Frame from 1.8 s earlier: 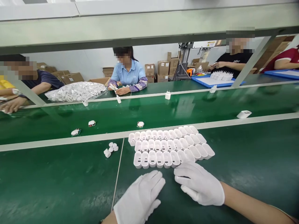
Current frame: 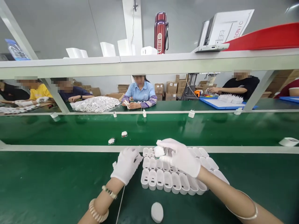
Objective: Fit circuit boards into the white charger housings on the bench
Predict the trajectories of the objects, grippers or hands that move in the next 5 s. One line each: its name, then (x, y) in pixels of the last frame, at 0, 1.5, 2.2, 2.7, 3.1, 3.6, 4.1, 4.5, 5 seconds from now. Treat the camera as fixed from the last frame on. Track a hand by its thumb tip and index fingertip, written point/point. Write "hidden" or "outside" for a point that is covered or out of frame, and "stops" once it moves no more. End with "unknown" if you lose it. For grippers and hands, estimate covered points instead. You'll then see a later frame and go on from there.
white charger housing: (139, 156) (144, 181) (149, 196) (154, 209) (196, 169) (233, 133) stops
white charger housing: (145, 178) (145, 178) (145, 178) (145, 178) (145, 178) (140, 179) (138, 180) (143, 183) (146, 184)
circuit board with white pad: (159, 151) (153, 181) (154, 207) (154, 208) hidden hidden hidden hidden hidden
circuit board with white pad: (124, 134) (124, 134) (124, 134) (124, 134) (124, 134) (161, 134) (164, 131) (155, 180) (155, 188)
left hand: (139, 157)/(139, 161) (144, 192)/(141, 164) unknown
right hand: (161, 157)/(156, 145) (158, 190)/(161, 192) (153, 202)/(154, 206) (157, 198)/(159, 210) unknown

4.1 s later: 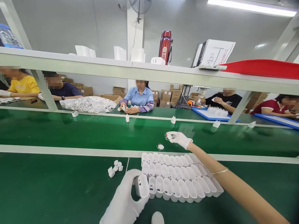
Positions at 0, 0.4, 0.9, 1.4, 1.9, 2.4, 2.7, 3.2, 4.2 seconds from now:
white charger housing: (143, 185) (151, 188) (154, 188) (157, 188) (164, 214) (167, 194) (190, 170) (213, 145) (213, 145)
white charger housing: (145, 169) (145, 169) (145, 169) (145, 169) (145, 169) (145, 169) (144, 169) (144, 177) (144, 206)
circuit board with white pad: (168, 136) (167, 178) (165, 185) (159, 189) (166, 214) (164, 196) hidden hidden hidden
circuit board with white pad: (161, 147) (161, 147) (161, 147) (161, 147) (161, 147) (161, 147) (182, 148) (200, 148) (153, 201)
left hand: (145, 195)/(146, 177) (149, 197)/(151, 179) (146, 200)/(150, 182) (150, 204)/(153, 183) (171, 219)/(169, 201) (155, 200)/(158, 190) (138, 180)/(143, 171) unknown
right hand: (165, 138)/(163, 135) (166, 195)/(159, 178) (166, 203)/(167, 208) (159, 220)/(155, 205) (156, 214)/(173, 215) (155, 213)/(158, 201) unknown

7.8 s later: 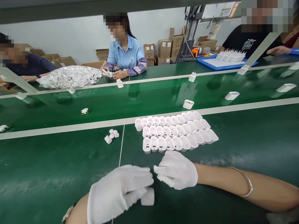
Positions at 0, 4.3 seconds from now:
white oval plastic block: (148, 197) (156, 184)
left hand: (146, 189)/(154, 194) (154, 191)/(161, 176)
right hand: (158, 174)/(160, 174) (166, 169)/(158, 169)

